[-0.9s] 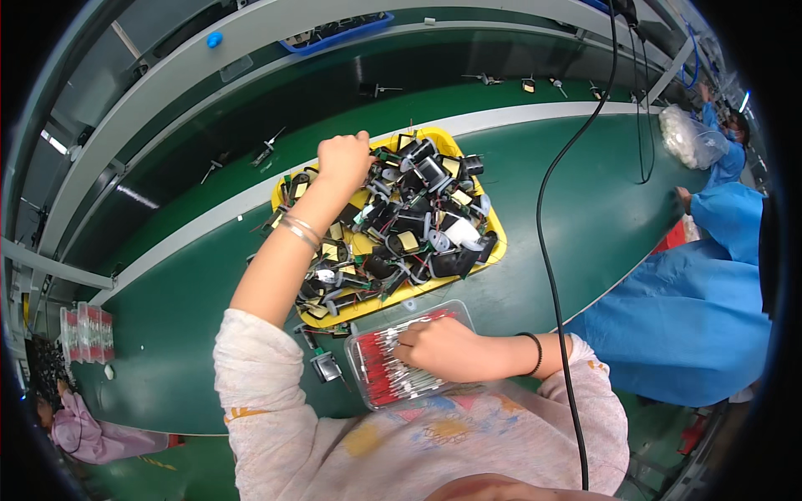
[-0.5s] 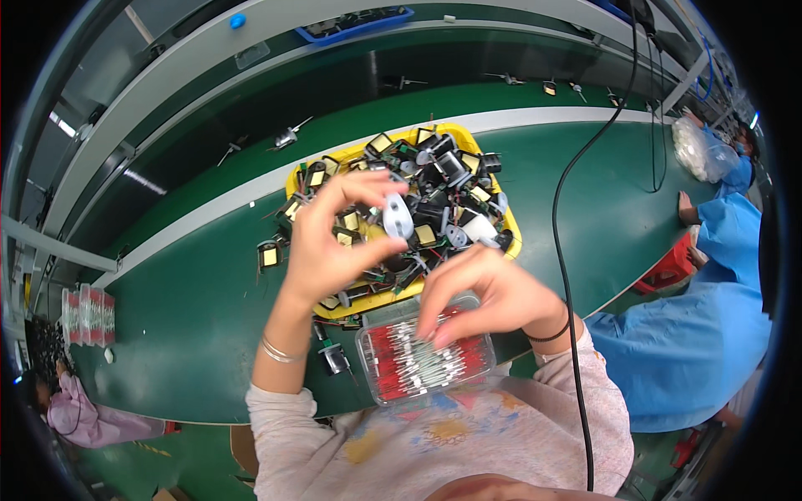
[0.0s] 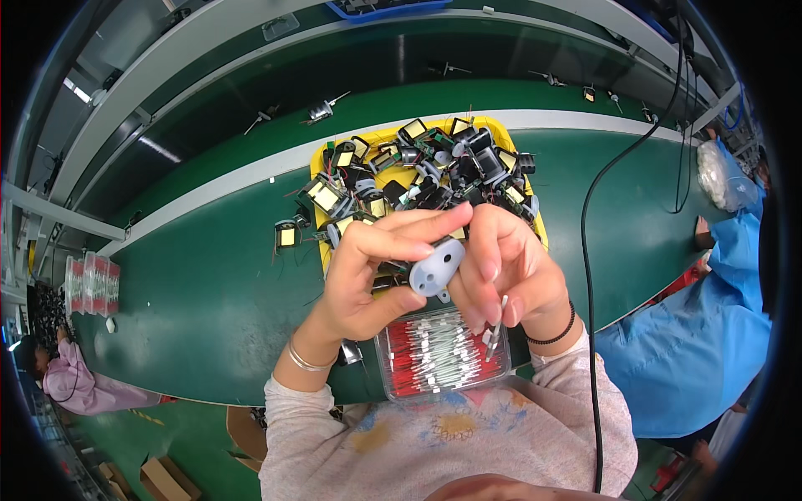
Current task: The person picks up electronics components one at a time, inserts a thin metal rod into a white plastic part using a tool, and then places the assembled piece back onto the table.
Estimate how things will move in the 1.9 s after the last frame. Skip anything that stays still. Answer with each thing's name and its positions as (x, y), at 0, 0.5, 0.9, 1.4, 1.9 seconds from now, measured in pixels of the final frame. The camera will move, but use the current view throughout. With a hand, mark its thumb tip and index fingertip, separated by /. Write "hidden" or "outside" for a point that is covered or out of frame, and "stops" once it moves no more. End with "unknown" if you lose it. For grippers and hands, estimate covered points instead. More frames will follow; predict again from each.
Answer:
black motor component with white plastic cap: (432, 267) (419, 252) (450, 291) (423, 262) (420, 278)
thin metal rod with red tip: (496, 328) (494, 227) (491, 234) (541, 211) (529, 311)
left hand: (437, 310)/(417, 247) (404, 254)/(430, 228) (465, 334)/(462, 279) (436, 300)/(437, 246) (453, 299)/(425, 247)
right hand: (511, 324)/(492, 266) (512, 199)/(517, 169) (495, 227)/(510, 163) (531, 223)/(545, 192) (489, 315)/(523, 289)

